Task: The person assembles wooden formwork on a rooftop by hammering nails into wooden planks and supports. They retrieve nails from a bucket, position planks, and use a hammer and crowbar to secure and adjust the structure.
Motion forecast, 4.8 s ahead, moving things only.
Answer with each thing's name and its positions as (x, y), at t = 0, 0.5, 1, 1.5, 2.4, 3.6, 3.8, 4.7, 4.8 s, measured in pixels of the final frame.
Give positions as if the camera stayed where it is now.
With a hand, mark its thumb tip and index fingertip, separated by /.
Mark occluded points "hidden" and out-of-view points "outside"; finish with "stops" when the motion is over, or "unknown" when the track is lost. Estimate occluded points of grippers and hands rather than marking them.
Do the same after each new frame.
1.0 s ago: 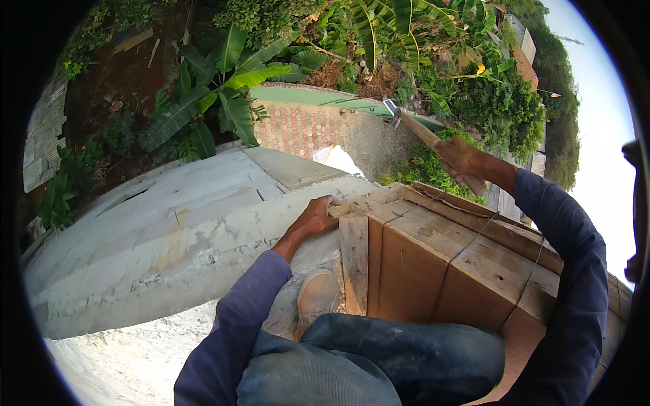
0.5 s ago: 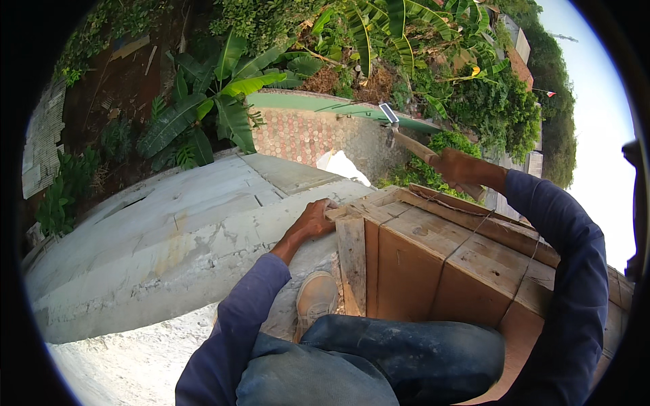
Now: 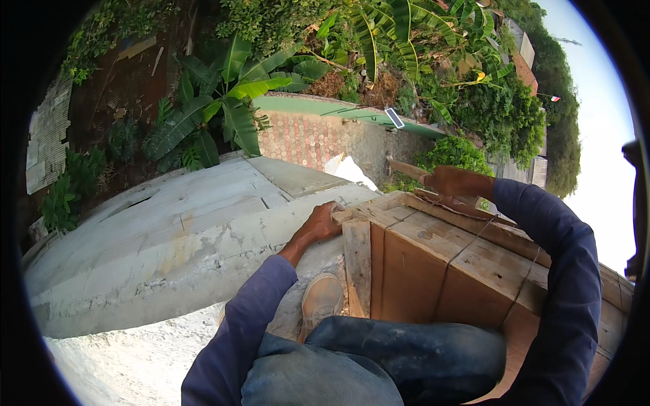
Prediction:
wooden-handled hammer: (418, 175) (418, 187) (395, 139) (385, 142) (382, 152) (378, 155) (363, 136) (317, 132) (308, 137)
short wooden plank: (367, 207) (367, 209) (368, 207) (368, 206) (368, 207) (365, 204) (335, 146) (73, 294) (70, 297)
left hand: (350, 226)/(341, 211) (351, 226)/(341, 212) (352, 223)/(342, 211) (349, 219)/(341, 207) (348, 220)/(342, 207) (349, 219)/(342, 206) (332, 180)/(331, 178) (98, 320)/(87, 326) (97, 323)/(87, 331)
right hand: (423, 175)/(442, 190) (421, 189)/(444, 202) (398, 144)/(423, 164) (386, 150)/(411, 166) (384, 162)/(407, 173) (380, 175)/(395, 160) (371, 158)/(386, 145) (325, 165)/(346, 161) (314, 170)/(337, 164)

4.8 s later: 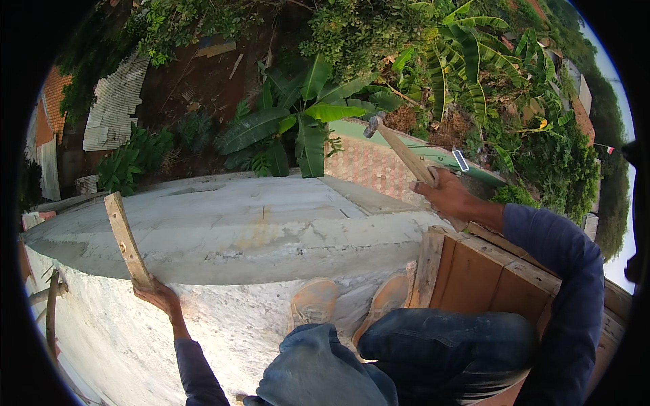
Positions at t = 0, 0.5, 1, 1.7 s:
wooden-handled hammer: (408, 157) (399, 155) (367, 197) (429, 191)
short wooden plank: (127, 242) (116, 267) stops
left hand: (148, 273)/(131, 277) (138, 282)/(132, 294) (138, 279)/(132, 291) (135, 276)/(126, 287)
right hand: (412, 184)/(425, 183) (395, 178)/(413, 178) (370, 220)/(385, 213) (415, 209)/(425, 217)

